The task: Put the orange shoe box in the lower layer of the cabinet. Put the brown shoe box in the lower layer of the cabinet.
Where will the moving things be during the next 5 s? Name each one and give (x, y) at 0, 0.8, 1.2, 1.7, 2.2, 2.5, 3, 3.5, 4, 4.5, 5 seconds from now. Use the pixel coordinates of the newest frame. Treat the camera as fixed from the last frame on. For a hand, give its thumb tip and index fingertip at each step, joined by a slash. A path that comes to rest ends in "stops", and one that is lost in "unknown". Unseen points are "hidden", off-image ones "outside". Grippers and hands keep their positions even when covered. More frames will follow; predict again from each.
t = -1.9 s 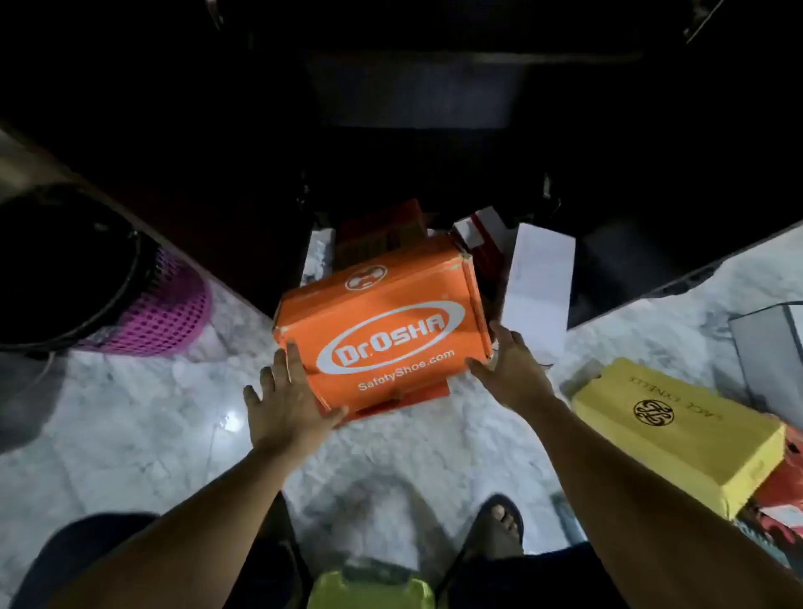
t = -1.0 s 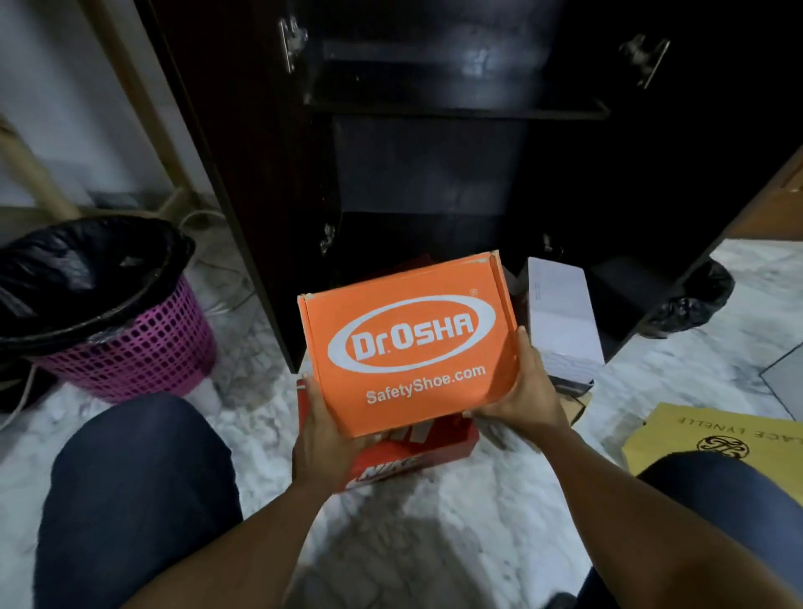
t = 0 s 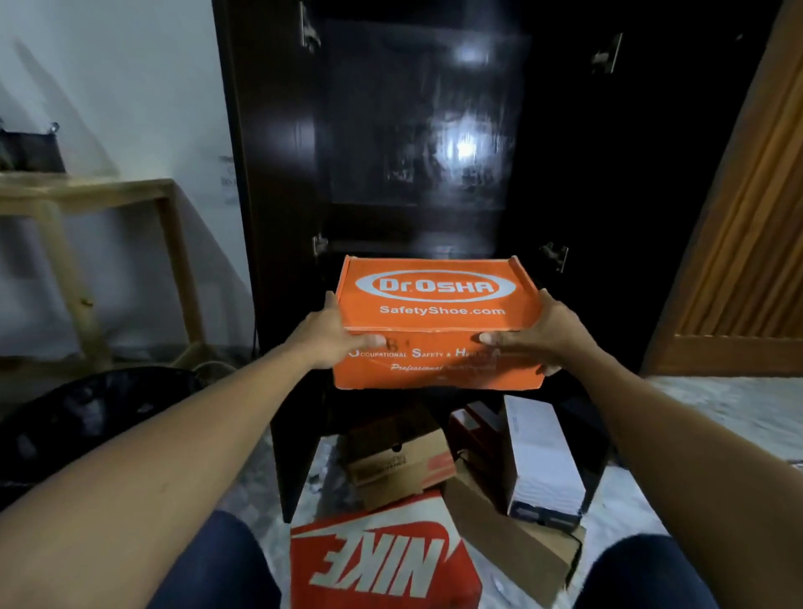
orange Dr. Osha shoe box: (438, 320) (395, 332) (389, 342) (389, 356) (388, 348) (386, 348) (389, 344) (392, 358) stops
brown and red Skechers shoe box: (397, 457) (397, 457) (397, 457) (397, 457) (397, 457) (397, 457) (397, 457) (397, 457) (384, 460) (386, 461) (381, 496)
left hand: (392, 340)/(344, 297) (372, 359)/(340, 335) (367, 371)/(344, 356) (356, 379)/(346, 365) (359, 384)/(346, 375) (361, 387)/(358, 370) (376, 379)/(370, 365) (379, 434)/(351, 422) (374, 471)/(360, 454) (373, 454)/(357, 450) (366, 512)/(336, 516)
right hand: (478, 345)/(524, 300) (416, 363)/(440, 333) (408, 370)/(433, 345) (412, 378)/(432, 361) (408, 373)/(433, 360) (413, 376)/(426, 357) (410, 364)/(420, 353) (413, 415)/(426, 406) (407, 468)/(418, 448) (403, 468)/(420, 439) (418, 520)/(435, 483)

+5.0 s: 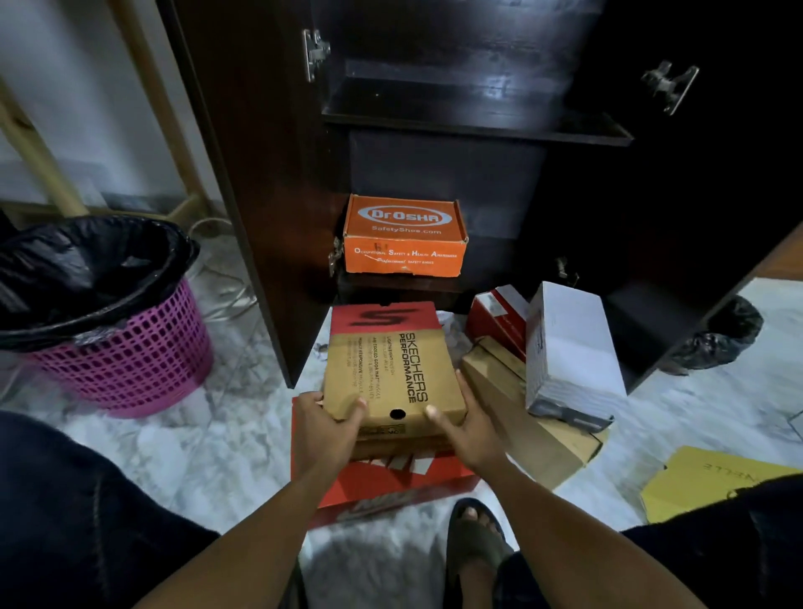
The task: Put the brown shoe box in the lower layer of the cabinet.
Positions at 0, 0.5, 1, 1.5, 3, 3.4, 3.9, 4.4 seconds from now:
brown and red Skechers shoe box: (390, 373) (393, 374) (390, 372) (396, 384) (424, 219) (419, 198) (407, 201) (400, 186)
left hand: (365, 398)/(332, 398) (384, 401)/(350, 373) (368, 364)/(337, 303) (386, 390)/(321, 357) (397, 233)/(362, 198) (394, 220)/(378, 189) (380, 214)/(353, 198) (390, 220)/(364, 203)
right hand: (423, 412)/(448, 374) (451, 385)/(470, 382) (462, 370)/(460, 354) (426, 394)/(474, 357) (471, 237)/(497, 204) (455, 227)/(471, 192) (438, 219)/(462, 197) (423, 228)/(452, 198)

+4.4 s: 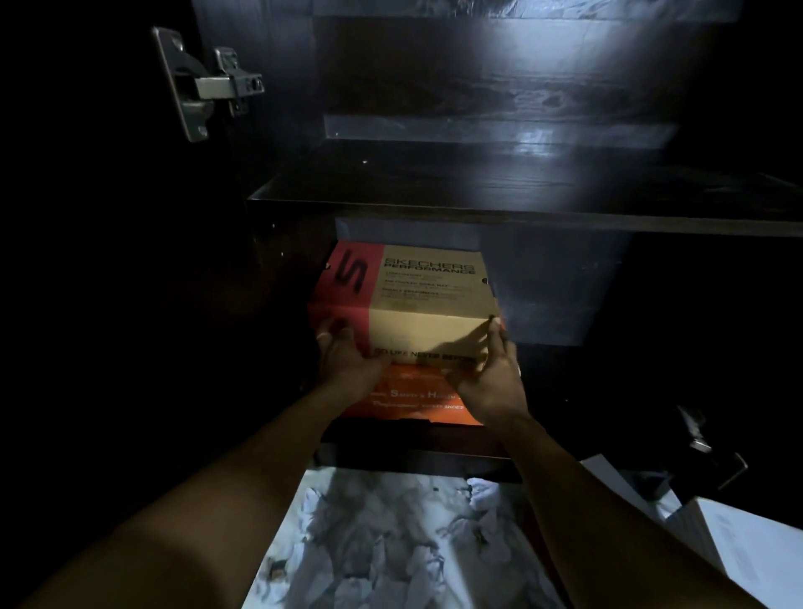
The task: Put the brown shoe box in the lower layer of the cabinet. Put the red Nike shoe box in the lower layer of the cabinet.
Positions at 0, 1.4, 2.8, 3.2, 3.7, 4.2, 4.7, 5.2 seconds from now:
brown and red Skechers shoe box: (405, 301) (420, 366) stops
red Nike shoe box: hidden outside outside (476, 352) (442, 296) (414, 277) (412, 271) (406, 266)
left hand: (390, 355)/(348, 322) outside unknown
right hand: (445, 369)/(495, 314) outside unknown

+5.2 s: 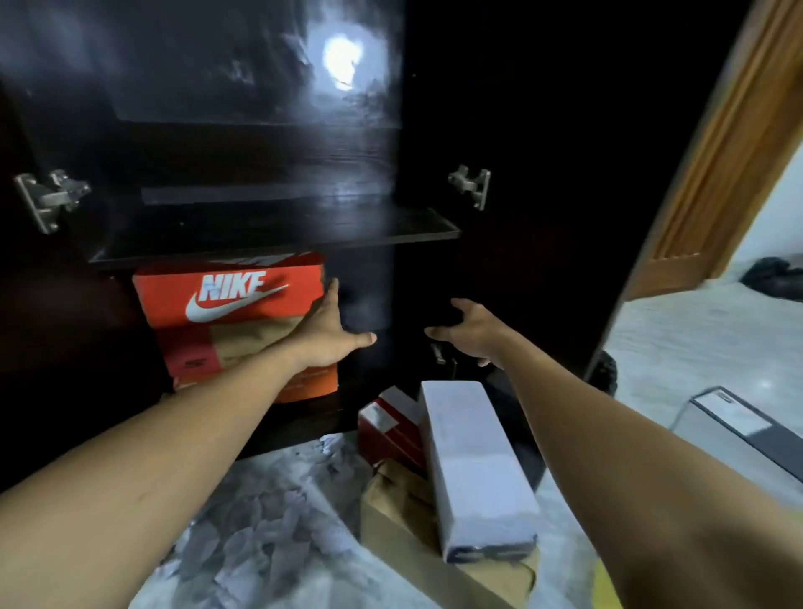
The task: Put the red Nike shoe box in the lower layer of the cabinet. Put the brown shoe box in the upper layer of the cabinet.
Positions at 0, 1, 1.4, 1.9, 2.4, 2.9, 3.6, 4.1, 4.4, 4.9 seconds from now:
brown shoe box with diamond logo: (420, 540) (420, 540) (425, 561) (416, 547) (417, 556) (420, 566) outside outside outside (289, 402)
left hand: (376, 335)/(331, 275) (422, 511)/(403, 421) (430, 546)/(408, 472) (417, 555)/(410, 491) (408, 541)/(398, 483) (411, 542)/(383, 513) outside/(359, 608) outside/(347, 601) outside/(263, 583) (184, 497)/(172, 366)
right hand: (430, 328)/(454, 298) (516, 576)/(548, 514) (479, 582)/(530, 536) (456, 555)/(532, 514) (452, 566)/(532, 510) (449, 584)/(531, 531) outside outside outside (309, 519)/(381, 444)

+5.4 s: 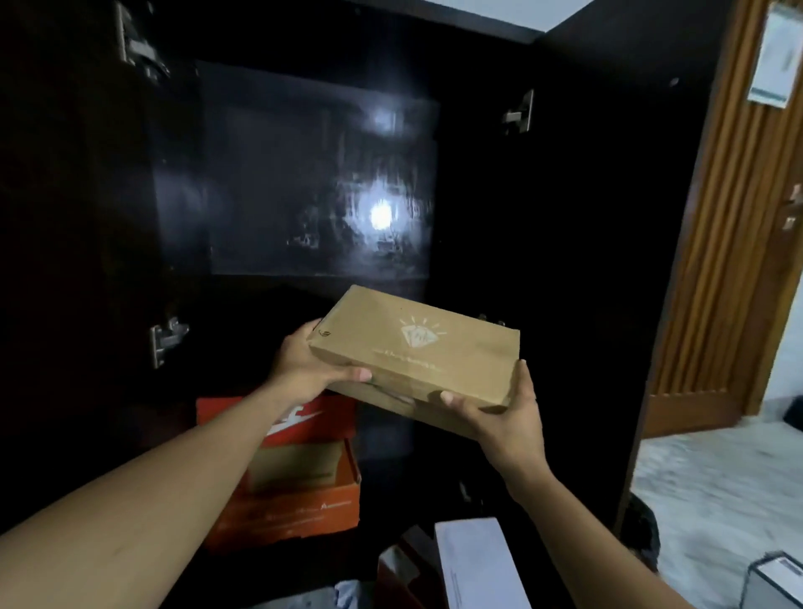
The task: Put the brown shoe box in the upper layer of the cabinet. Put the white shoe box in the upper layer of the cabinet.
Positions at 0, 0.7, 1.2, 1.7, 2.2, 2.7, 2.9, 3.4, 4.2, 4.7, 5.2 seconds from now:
brown shoe box with diamond logo: (414, 358) (435, 342) (432, 333) (436, 336) (436, 348) stops
white shoe box with black lid: (481, 565) (481, 565) (481, 565) (481, 565) (481, 565) outside outside outside outside outside outside
left hand: (370, 380)/(334, 328) (419, 336)/(401, 327) (421, 344)/(406, 328) (444, 373)/(418, 336) (495, 566)/(465, 487) (487, 559)/(463, 494) (488, 576)/(468, 508) (465, 604)/(447, 518) outside outside outside
right hand: (441, 395)/(492, 355) (415, 378)/(460, 349) (423, 378)/(446, 342) (471, 408)/(500, 372) (541, 583)/(580, 564) outside outside outside outside outside outside

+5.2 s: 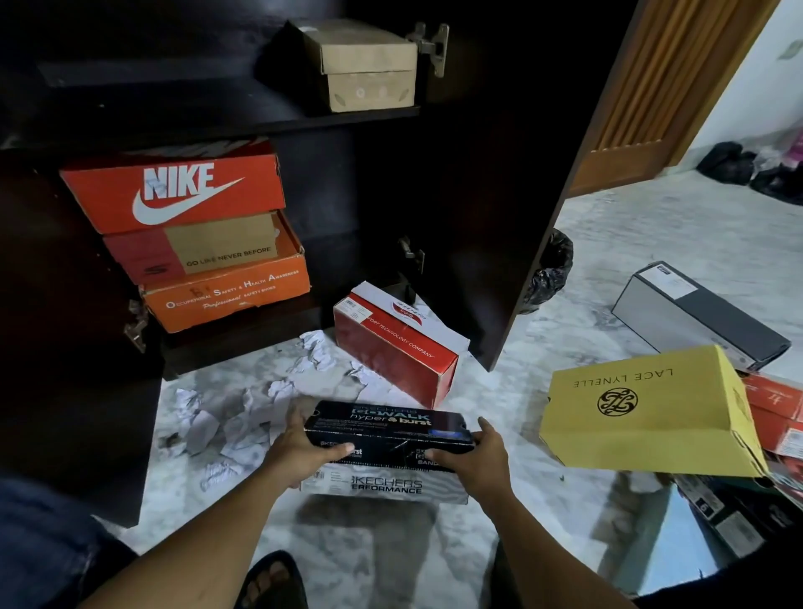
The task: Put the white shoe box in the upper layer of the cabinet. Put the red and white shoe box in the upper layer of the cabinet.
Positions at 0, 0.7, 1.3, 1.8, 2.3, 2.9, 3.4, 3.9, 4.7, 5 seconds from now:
white shoe box with black lid: (389, 450) (359, 364) (387, 5) (388, 7) (373, 5) stops
red and white Skechers shoe box: (399, 343) (399, 343) (399, 343) (399, 343) (399, 343) (399, 343) (403, 277) (396, 302) (367, 257) hidden
left hand: (353, 445)/(313, 407) (320, 365)/(291, 328) outside (371, 25)/outside (352, 14)/outside (384, 266)/(367, 248) (370, 318)/(355, 295) (360, 356)/(331, 302) (333, 337)/(301, 293) (297, 187)/(258, 121)
right hand: (422, 453)/(470, 426) (392, 388)/(426, 351) (390, 14)/outside (387, 38)/outside (381, 54)/(379, 14) (437, 297)/(454, 295) (426, 349)/(466, 332) (432, 384)/(461, 350) (410, 350)/(455, 305) (406, 208)/(484, 147)

